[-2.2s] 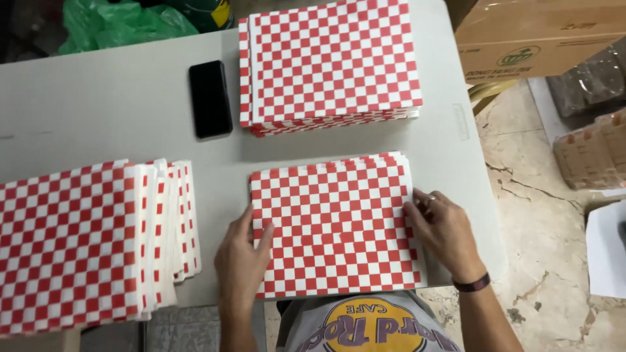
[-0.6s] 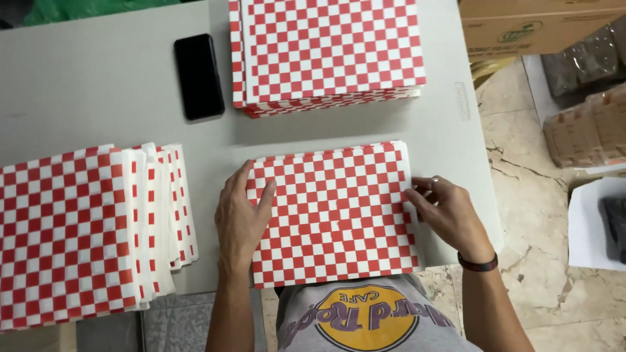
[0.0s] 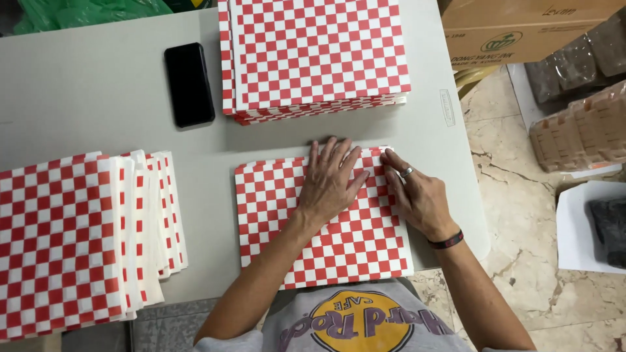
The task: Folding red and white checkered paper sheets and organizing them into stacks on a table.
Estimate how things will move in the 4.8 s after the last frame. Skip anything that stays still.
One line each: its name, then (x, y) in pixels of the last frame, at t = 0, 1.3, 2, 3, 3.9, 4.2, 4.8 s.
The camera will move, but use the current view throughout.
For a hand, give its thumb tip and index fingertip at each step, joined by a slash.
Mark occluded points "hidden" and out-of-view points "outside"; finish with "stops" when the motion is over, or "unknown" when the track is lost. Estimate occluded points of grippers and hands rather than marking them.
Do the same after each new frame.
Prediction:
left hand: (366, 176)/(358, 152) (353, 175)/(363, 165) (352, 182)/(359, 157) (355, 178)/(349, 160) (349, 165)/(346, 166) (354, 167)/(340, 185) (348, 163)/(341, 176)
right hand: (390, 175)/(385, 151) (404, 170)/(391, 154) (386, 183)/(387, 183) (418, 182)/(398, 152) (426, 175)/(409, 145) (406, 174)/(393, 151) (420, 175)/(403, 147)

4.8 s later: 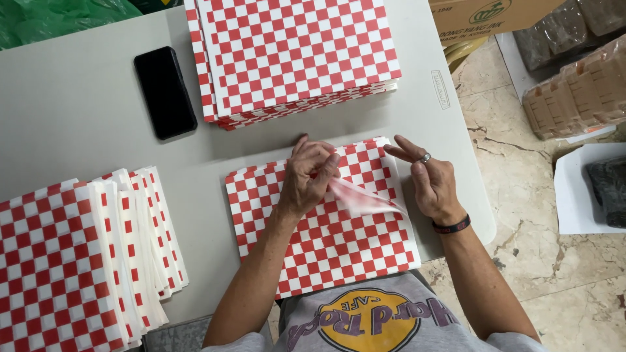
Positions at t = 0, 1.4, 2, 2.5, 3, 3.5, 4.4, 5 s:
left hand: (342, 159)/(336, 173) (346, 161)/(337, 158) (349, 164)/(338, 171) (349, 160)/(335, 181) (352, 166)/(341, 164) (353, 164)/(336, 177) (349, 174)/(345, 171) (348, 167)/(333, 178)
right hand: (419, 165)/(398, 136) (417, 166)/(398, 138) (408, 169)/(388, 141) (414, 162)/(397, 136) (403, 167)/(385, 141) (393, 163)/(382, 140) (402, 156)/(396, 130) (399, 169)/(383, 140)

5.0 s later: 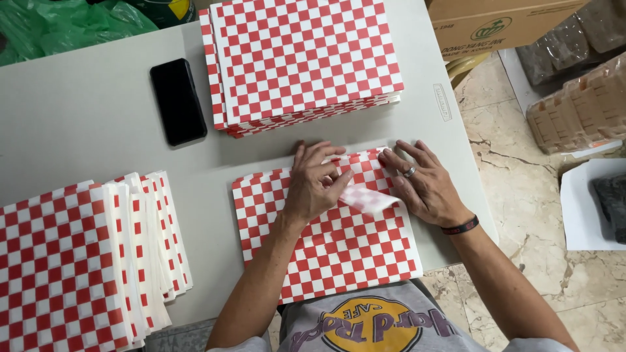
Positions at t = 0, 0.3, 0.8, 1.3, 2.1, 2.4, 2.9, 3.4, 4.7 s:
left hand: (350, 175)/(335, 185) (350, 180)/(345, 164) (353, 174)/(339, 182) (349, 167)/(338, 188) (351, 179)/(346, 176) (346, 180)/(345, 179) (351, 178)/(342, 179) (350, 171)/(335, 189) (357, 181)/(343, 173)
right hand: (399, 177)/(384, 149) (407, 165)/(401, 139) (397, 177)/(384, 150) (406, 172)/(393, 144) (408, 172)/(396, 141) (409, 172)/(396, 141) (399, 179)/(384, 152) (405, 176)/(388, 147) (425, 151)/(422, 152)

